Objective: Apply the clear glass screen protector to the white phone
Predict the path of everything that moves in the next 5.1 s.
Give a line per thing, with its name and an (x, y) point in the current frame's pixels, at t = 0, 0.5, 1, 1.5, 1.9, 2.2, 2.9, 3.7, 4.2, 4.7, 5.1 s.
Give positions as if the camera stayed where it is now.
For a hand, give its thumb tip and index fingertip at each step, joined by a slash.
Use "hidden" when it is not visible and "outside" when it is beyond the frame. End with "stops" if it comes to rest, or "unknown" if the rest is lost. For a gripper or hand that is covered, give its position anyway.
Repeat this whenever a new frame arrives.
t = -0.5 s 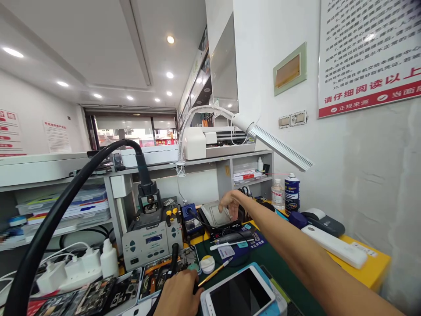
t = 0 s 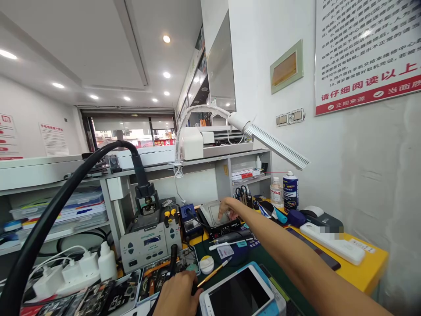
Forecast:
clear glass screen protector: (218, 214) (219, 215) (218, 211) (214, 205) (211, 200) (200, 219) (203, 245) (219, 259) (221, 258) (215, 260) (210, 276)
left hand: (197, 292)/(197, 288) (197, 291)/(197, 288) (198, 292)/(198, 289) (192, 286)/(195, 283) (188, 263)/(190, 271) (187, 243)/(189, 256) (202, 253)/(200, 271) (220, 270)/(216, 294) unknown

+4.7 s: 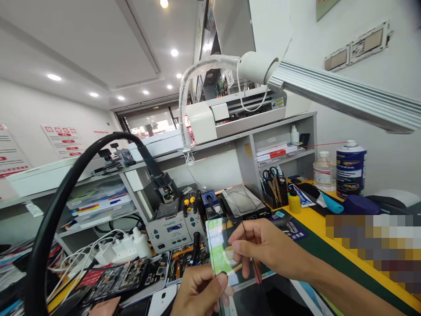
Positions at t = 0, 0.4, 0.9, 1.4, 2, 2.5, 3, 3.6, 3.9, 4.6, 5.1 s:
clear glass screen protector: (234, 266) (227, 286) (225, 294) (225, 299) (227, 291) (235, 293) (237, 295) (231, 293) (231, 271) (240, 252) (242, 239)
right hand: (230, 246)/(233, 250) (222, 275)/(231, 278) (219, 279)/(228, 286) (220, 287)/(231, 292) (220, 275)/(229, 281) (218, 276)/(232, 275) (220, 251)/(236, 274) (219, 264)/(227, 277) (225, 250)/(232, 262) (233, 227)/(233, 231) (237, 219)/(237, 225)

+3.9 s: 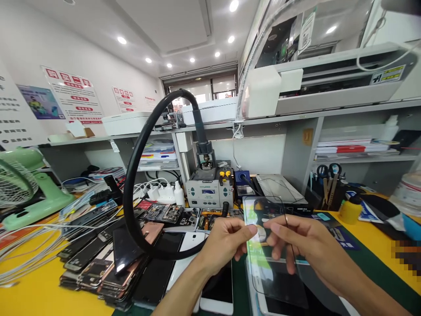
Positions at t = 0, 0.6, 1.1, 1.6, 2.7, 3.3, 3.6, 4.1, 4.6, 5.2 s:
clear glass screen protector: (272, 243) (285, 232) (290, 222) (276, 230) (244, 201) (242, 202) (242, 201) stops
left hand: (260, 227)/(250, 243) (275, 253)/(262, 261) (275, 271)/(262, 269) (273, 243)/(267, 255) (252, 217)/(249, 226) (249, 216)/(247, 226) (249, 216)/(248, 225) (248, 216)/(248, 225) (248, 217)/(247, 224) (248, 219)/(251, 227)
right hand: (269, 224)/(271, 237) (285, 208)/(277, 211) (291, 201)/(284, 208) (279, 211)/(272, 224) (258, 238)/(261, 246) (262, 237)/(261, 245) (255, 242)/(257, 247) (259, 238)/(260, 244) (260, 241)/(259, 244) (262, 240)/(261, 243)

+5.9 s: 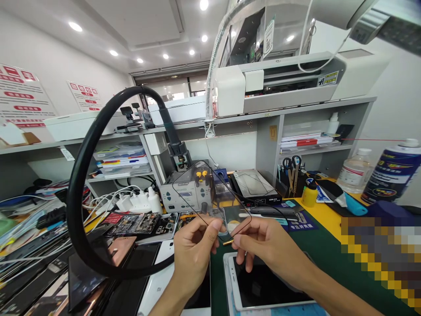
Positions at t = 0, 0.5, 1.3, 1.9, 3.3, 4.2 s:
left hand: (219, 222)/(223, 229) (216, 219)/(220, 228) (215, 224)/(222, 230) (214, 223)/(220, 228) (212, 214)/(216, 224) (214, 215)/(218, 226)
right hand: (231, 238)/(232, 240) (231, 238)/(230, 244) (230, 236)/(230, 240) (231, 236)/(232, 242) (229, 238)/(233, 252) (230, 241)/(230, 247)

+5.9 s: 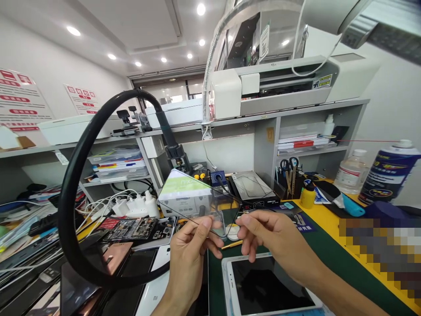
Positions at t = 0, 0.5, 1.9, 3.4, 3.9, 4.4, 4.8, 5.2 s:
clear glass screen protector: (199, 201) (199, 201) (202, 207) (212, 207) (211, 211) (207, 210) (207, 212) (212, 215)
left hand: (211, 218)/(215, 221) (212, 219)/(215, 221) (221, 222)/(222, 224) (195, 211)/(193, 210) (187, 207)/(192, 215) (197, 209)/(198, 218) (196, 209)/(198, 213) (200, 210)/(204, 212)
right hand: (240, 215)/(236, 233) (237, 219)/(245, 242) (236, 220)/(232, 237) (232, 223)/(233, 240) (226, 244)/(232, 252) (238, 225)/(234, 240) (242, 218)/(238, 231) (243, 217)/(244, 231)

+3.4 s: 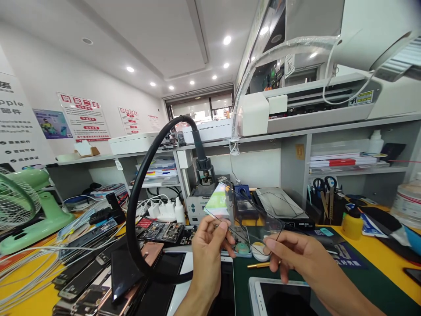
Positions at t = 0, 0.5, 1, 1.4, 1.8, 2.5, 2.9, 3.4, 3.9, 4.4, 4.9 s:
clear glass screen protector: (242, 219) (242, 223) (238, 222) (238, 223) (243, 227) (248, 228) (249, 229) (254, 234) (262, 241) (264, 257) (259, 248)
left hand: (227, 221)/(223, 220) (220, 216)/(223, 225) (228, 219)/(229, 228) (229, 219)/(228, 223) (232, 220)/(233, 223) (235, 224)/(235, 226) (238, 225)/(240, 225) (242, 232)/(245, 230) (247, 235)/(243, 244) (248, 247)/(246, 253) (241, 230)/(235, 238)
right hand: (264, 238)/(264, 257) (257, 258)/(263, 269) (271, 241)/(266, 256) (275, 234)/(269, 247) (275, 234)/(275, 249) (270, 229)/(276, 251) (270, 228)/(277, 250) (265, 232)/(281, 254) (264, 241)/(279, 262) (260, 258)/(278, 274) (271, 226)/(271, 248)

